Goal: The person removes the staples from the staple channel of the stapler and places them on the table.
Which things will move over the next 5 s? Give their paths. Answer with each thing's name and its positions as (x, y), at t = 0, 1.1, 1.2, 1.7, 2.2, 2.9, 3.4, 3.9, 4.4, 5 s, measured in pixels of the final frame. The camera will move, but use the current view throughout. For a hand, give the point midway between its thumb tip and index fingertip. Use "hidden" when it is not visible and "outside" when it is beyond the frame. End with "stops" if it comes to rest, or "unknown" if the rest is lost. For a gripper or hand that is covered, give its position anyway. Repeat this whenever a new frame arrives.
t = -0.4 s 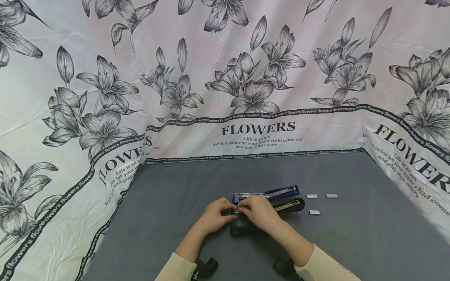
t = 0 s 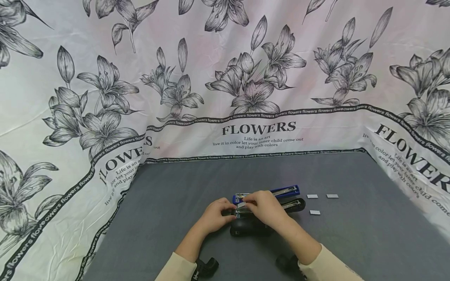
silver staple strip: (241, 205) (285, 197) (290, 196) (311, 193) (327, 197) (339, 210) stops
left hand: (241, 212) (241, 212) (241, 212) (241, 212) (241, 212) (241, 212) (241, 212) (237, 214) (239, 230) (241, 232)
right hand: (247, 202) (292, 195) (296, 195) (318, 193) (333, 196) (344, 206) (343, 210) (343, 206) (330, 200) (273, 209)

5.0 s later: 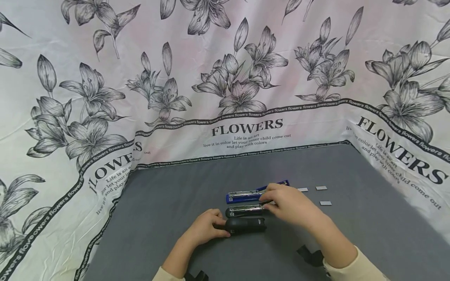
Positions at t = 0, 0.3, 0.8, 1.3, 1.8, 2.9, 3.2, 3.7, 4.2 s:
black stapler: (245, 225) (234, 226) (229, 226) (235, 224) (245, 226) (257, 226) (260, 226) (262, 227) (252, 232)
right hand: (264, 205) (240, 223) (234, 227) (236, 219) (245, 213) (277, 209) (288, 211) (295, 215) (282, 207)

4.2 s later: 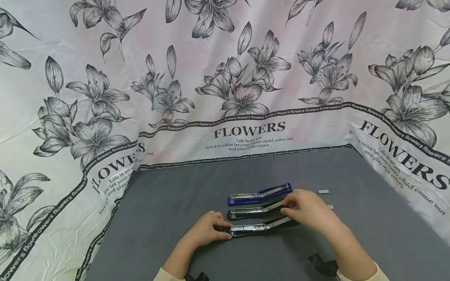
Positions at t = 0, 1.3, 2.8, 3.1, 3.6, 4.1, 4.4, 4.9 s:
silver staple strip: (248, 227) (248, 227) (250, 221) (257, 217) (274, 210) (300, 207) (311, 212) (312, 225)
right hand: (284, 209) (256, 231) (256, 221) (263, 216) (278, 211) (305, 209) (316, 213) (317, 224)

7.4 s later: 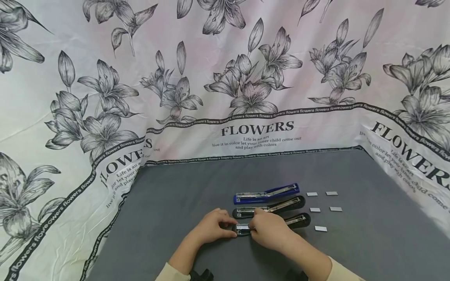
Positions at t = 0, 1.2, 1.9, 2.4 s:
silver staple strip: (242, 226) (240, 227) (256, 216) (273, 214)
right hand: (254, 231) (245, 224) (262, 215) (279, 213)

